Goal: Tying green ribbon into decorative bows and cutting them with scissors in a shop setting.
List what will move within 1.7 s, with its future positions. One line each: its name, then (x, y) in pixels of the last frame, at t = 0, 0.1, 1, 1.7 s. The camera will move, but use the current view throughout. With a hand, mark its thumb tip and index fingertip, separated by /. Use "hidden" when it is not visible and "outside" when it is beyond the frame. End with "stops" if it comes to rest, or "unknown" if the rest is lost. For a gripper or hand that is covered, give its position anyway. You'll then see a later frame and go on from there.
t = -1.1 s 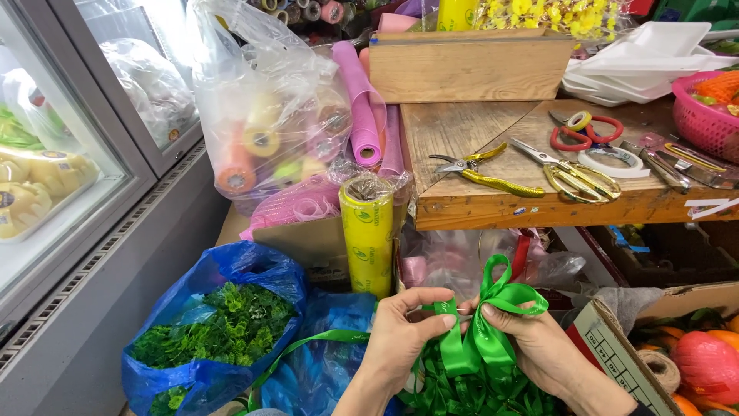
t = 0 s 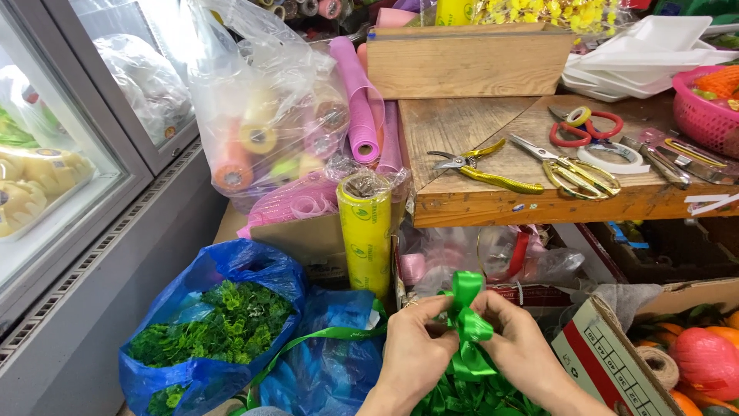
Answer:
green satin ribbon bow: (468, 324) (471, 324) (502, 312) (488, 307)
left hand: (448, 336)/(471, 310) (460, 335)/(470, 299) (454, 312)/(456, 314) (453, 319)/(458, 289)
right hand: (462, 325)/(471, 328) (461, 322)/(458, 317) (492, 308)/(480, 313) (483, 305)/(478, 304)

